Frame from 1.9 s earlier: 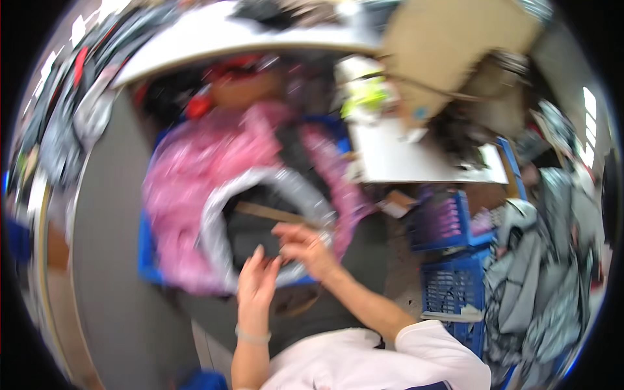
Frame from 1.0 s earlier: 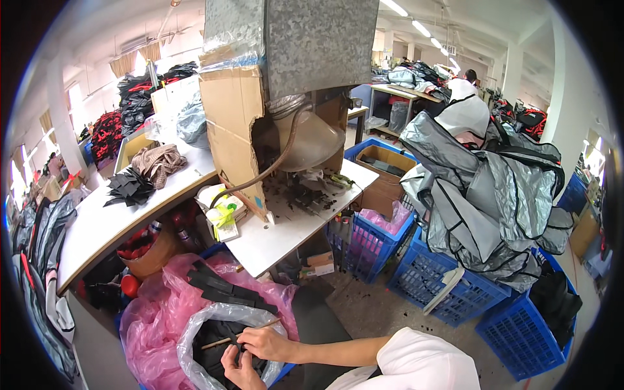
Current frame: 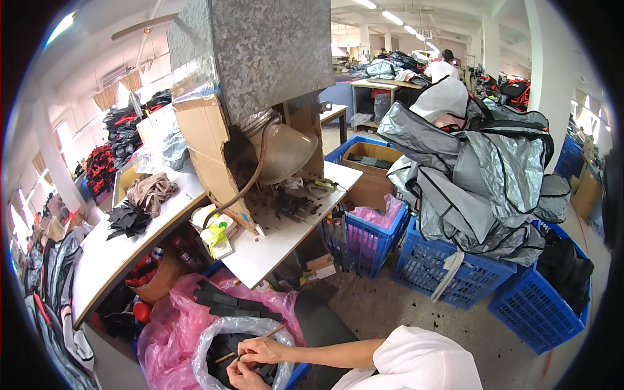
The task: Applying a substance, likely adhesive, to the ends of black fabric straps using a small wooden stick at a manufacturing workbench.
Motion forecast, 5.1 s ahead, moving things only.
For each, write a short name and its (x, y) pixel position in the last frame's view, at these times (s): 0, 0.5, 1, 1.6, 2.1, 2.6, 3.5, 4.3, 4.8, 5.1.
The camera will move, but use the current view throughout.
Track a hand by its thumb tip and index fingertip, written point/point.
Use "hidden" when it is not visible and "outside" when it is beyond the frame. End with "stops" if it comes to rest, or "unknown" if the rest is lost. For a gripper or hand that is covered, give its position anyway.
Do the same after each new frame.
short black fabric sleeve: (240, 359) (237, 343) (224, 344) (234, 355) (225, 367) (220, 362) (223, 359) (228, 342) (230, 361) (227, 366)
left hand: (242, 362)/(241, 359) (233, 347)/(238, 340) (241, 353)/(242, 351) (230, 355)/(237, 365) (220, 371)/(226, 367) (221, 365)/(226, 361) (222, 369)/(224, 358) (237, 361)/(235, 349) (225, 370)/(223, 355) (208, 359)/(213, 352)
right hand: (245, 357)/(248, 354) (240, 339)/(239, 333) (236, 343)/(228, 334) (238, 348)/(234, 337) (226, 368)/(220, 358) (226, 360)/(219, 356) (225, 353)/(224, 346) (227, 332)/(230, 327) (238, 353)/(239, 356) (242, 372)/(244, 373)

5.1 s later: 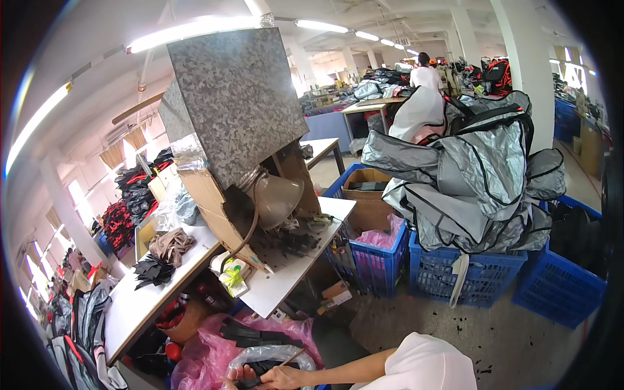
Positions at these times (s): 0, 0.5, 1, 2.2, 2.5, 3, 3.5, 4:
wooden stick: (289, 360) (289, 360) (289, 360) (289, 360) (289, 360) (279, 380) outside outside
short black fabric sleeve: (248, 383) (255, 384) outside outside outside outside outside outside
left hand: (231, 377)/(234, 371) (246, 375)/(250, 373) (228, 389)/outside outside outside outside outside outside
right hand: (261, 388)/outside (258, 388)/(266, 382) outside outside outside (295, 366)/(294, 362) (300, 381)/(288, 380) outside

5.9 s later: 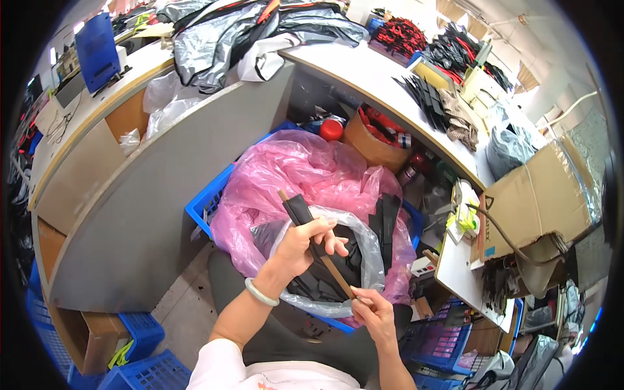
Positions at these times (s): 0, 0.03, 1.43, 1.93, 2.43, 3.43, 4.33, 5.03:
wooden stick: (318, 249) (317, 247) (313, 247) (319, 254) (351, 252) (355, 256) stops
short black fabric sleeve: (303, 220) (307, 224) (318, 238) (323, 241) (297, 241) (286, 263) (337, 276) (322, 277)
long black fabric strap: hidden hidden hidden hidden hidden (319, 262) (371, 281) (370, 305)
left hand: (330, 220)/(319, 240) (332, 223)/(320, 243) (312, 223)/(324, 235) (322, 229)/(324, 229) (298, 231)/(300, 232) (294, 254)/(301, 258) (344, 263)/(348, 268) (329, 261)/(333, 270)
right hand: (356, 304)/(353, 290) (355, 302)/(352, 288) (339, 299)/(333, 290) (346, 304)/(346, 294) (366, 274)/(369, 267) (312, 255)/(317, 247) (379, 280)/(381, 273) (365, 297)/(371, 297)

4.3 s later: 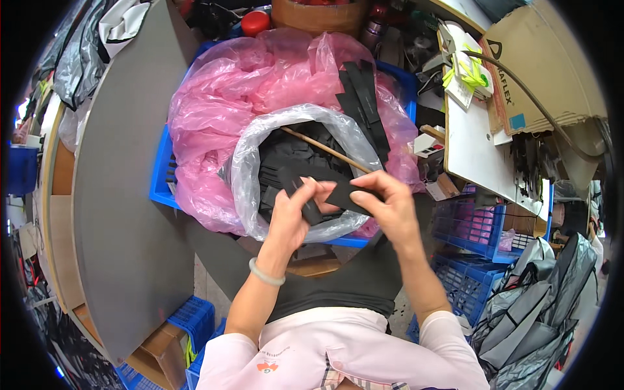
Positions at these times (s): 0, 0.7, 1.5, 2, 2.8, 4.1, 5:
short black fabric sleeve: (305, 202) (281, 213) (252, 207) (257, 191) (275, 195) (313, 238) (315, 245)
long black fabric strap: (349, 197) (351, 241) (307, 240) (303, 229) (301, 232) (323, 245) (324, 244)
left hand: (308, 181)/(317, 186) (281, 192)/(292, 202) (272, 195)/(267, 192) (282, 189)/(276, 180) (292, 194)/(300, 188) (336, 235)/(315, 232) (336, 249)/(326, 238)
right hand: (358, 195)/(358, 183) (339, 234)/(346, 234) (301, 262)/(301, 230) (305, 248)/(291, 220) (310, 246)/(291, 227) (320, 270)/(324, 264) (330, 256)/(334, 244)

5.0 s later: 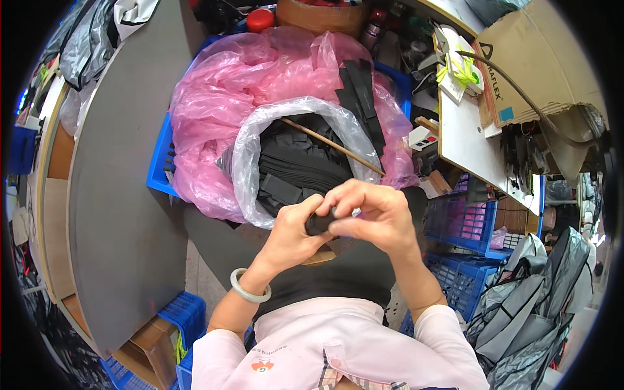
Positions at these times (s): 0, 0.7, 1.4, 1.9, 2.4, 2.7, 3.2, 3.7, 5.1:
short black fabric sleeve: (316, 223) (325, 225) (321, 216) (319, 217) (335, 222) (333, 216) (350, 168) (368, 111) (368, 111)
long black fabric strap: (327, 218) (323, 195) (344, 205) (348, 221) (338, 197) (331, 201) (349, 156) (366, 104) (366, 104)
left hand: (338, 226)/(328, 215) (340, 210)/(344, 214) (333, 212)/(317, 209) (334, 208)/(318, 210) (349, 218)/(357, 237) (345, 204)/(354, 220) (339, 203)/(341, 203) (277, 200)/(269, 203) (298, 229)/(300, 227)
right hand: (334, 226)/(339, 213) (322, 192)/(319, 190) (327, 221)/(342, 211) (328, 227)/(338, 219) (332, 182)/(329, 185) (333, 156)/(331, 162) (346, 150)/(359, 156) (315, 151)/(317, 146) (325, 240)/(313, 229)

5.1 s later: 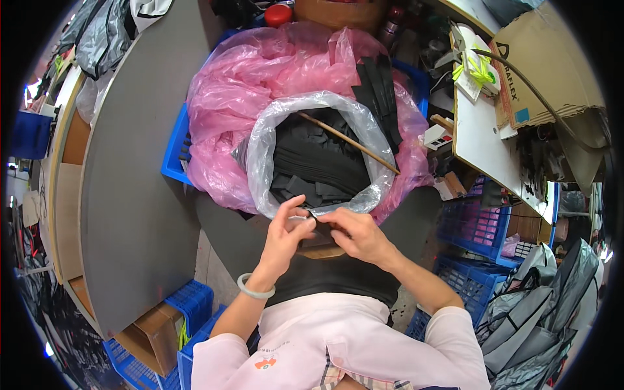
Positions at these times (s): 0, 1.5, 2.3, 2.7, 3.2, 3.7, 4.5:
short black fabric sleeve: (318, 225) (321, 196) (319, 155) (313, 131) (286, 159) (285, 170) (275, 176)
left hand: (309, 220)/(311, 218) (316, 191)/(313, 192) (310, 159)/(313, 157) (306, 150)/(313, 147) (273, 160)/(277, 170) (268, 162)/(271, 174) (259, 169)/(269, 181)
right hand: (336, 233)/(324, 220) (326, 191)/(327, 197) (325, 160)/(337, 141) (324, 150)/(334, 136) (298, 161)/(298, 145) (303, 171)/(291, 149) (295, 193)/(274, 151)

